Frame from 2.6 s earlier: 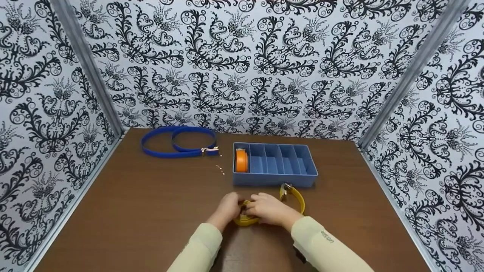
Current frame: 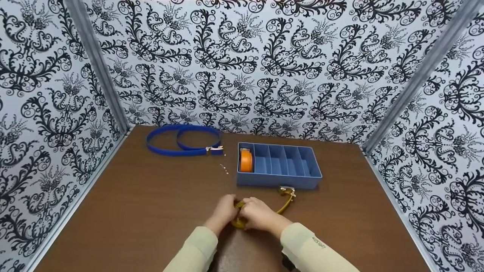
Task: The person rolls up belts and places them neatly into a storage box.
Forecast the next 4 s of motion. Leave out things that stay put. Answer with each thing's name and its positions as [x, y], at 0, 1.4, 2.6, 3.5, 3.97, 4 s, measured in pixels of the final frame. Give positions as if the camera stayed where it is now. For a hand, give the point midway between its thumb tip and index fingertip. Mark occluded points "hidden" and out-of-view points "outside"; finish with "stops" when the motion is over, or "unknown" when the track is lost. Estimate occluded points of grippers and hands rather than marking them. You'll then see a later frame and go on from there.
right hand: [246, 227] [248, 227] [254, 225] stops

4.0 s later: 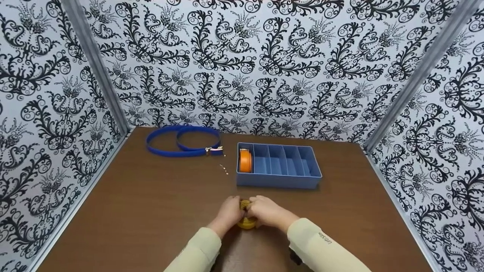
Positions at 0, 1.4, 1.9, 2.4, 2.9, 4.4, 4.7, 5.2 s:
yellow belt: [246, 215] [244, 222] [244, 216] [244, 216] [248, 213] [253, 209] [254, 203] [260, 184]
left hand: [245, 209] [248, 209] [247, 209] [243, 218] [245, 217] [255, 212] [255, 209] [260, 195]
right hand: [255, 226] [251, 228] [250, 228] [248, 228] [250, 221] [259, 198] [263, 194] [262, 192]

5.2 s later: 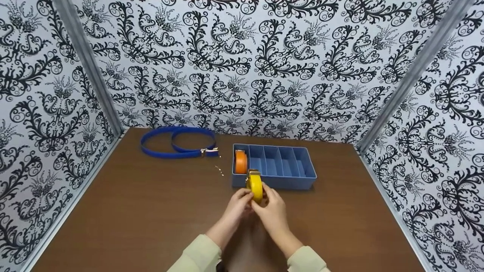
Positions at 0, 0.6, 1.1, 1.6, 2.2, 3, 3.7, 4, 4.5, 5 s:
yellow belt: [256, 186] [261, 164] [262, 156] [258, 158] [255, 159] stops
left hand: [255, 197] [255, 171] [240, 166] [240, 166] [240, 166] [241, 166] [233, 169] [218, 168] [198, 164] [192, 159]
right hand: [258, 194] [263, 169] [262, 162] [260, 164] [257, 166] [261, 174] [265, 189] [265, 198] [264, 216] [263, 222]

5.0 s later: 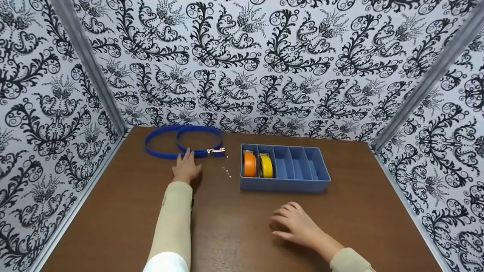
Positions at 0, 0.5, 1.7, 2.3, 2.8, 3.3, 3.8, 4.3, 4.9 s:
blue belt: [181, 146] [181, 148] [164, 165] [175, 176] [176, 180] [176, 172] [179, 171] [178, 173] [191, 201]
left hand: [199, 160] [197, 163] [203, 200] [219, 209] [214, 198] [189, 186] [178, 186] [176, 184] [166, 184]
right hand: [274, 229] [272, 231] [254, 218] [229, 214] [230, 220] [236, 224] [252, 226] [257, 228] [293, 227]

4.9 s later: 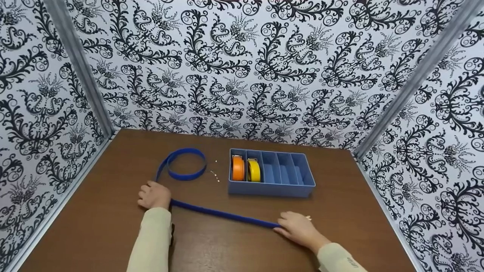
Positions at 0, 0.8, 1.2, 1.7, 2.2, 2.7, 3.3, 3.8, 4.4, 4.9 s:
blue belt: [178, 203] [186, 210] [188, 212] [187, 213] [188, 212] [194, 217] [222, 218] [240, 214] stops
right hand: [279, 230] [286, 213] [276, 208] [215, 223] [212, 224] [225, 233] [272, 235] [295, 225] stops

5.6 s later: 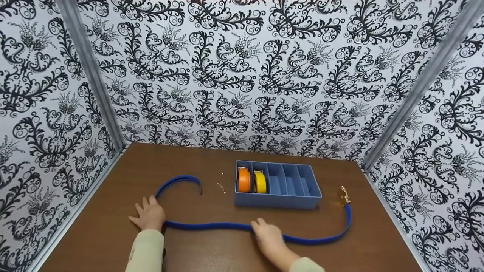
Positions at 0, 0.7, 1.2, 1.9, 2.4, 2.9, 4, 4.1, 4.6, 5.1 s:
blue belt: [244, 227] [235, 233] [243, 235] [254, 230] [256, 229] [261, 229] [276, 219] stops
left hand: [155, 204] [156, 205] [159, 206] [153, 204] [142, 206] unknown
right hand: [257, 230] [233, 237] [245, 239] [265, 233] [265, 231] [272, 231] [289, 222] stops

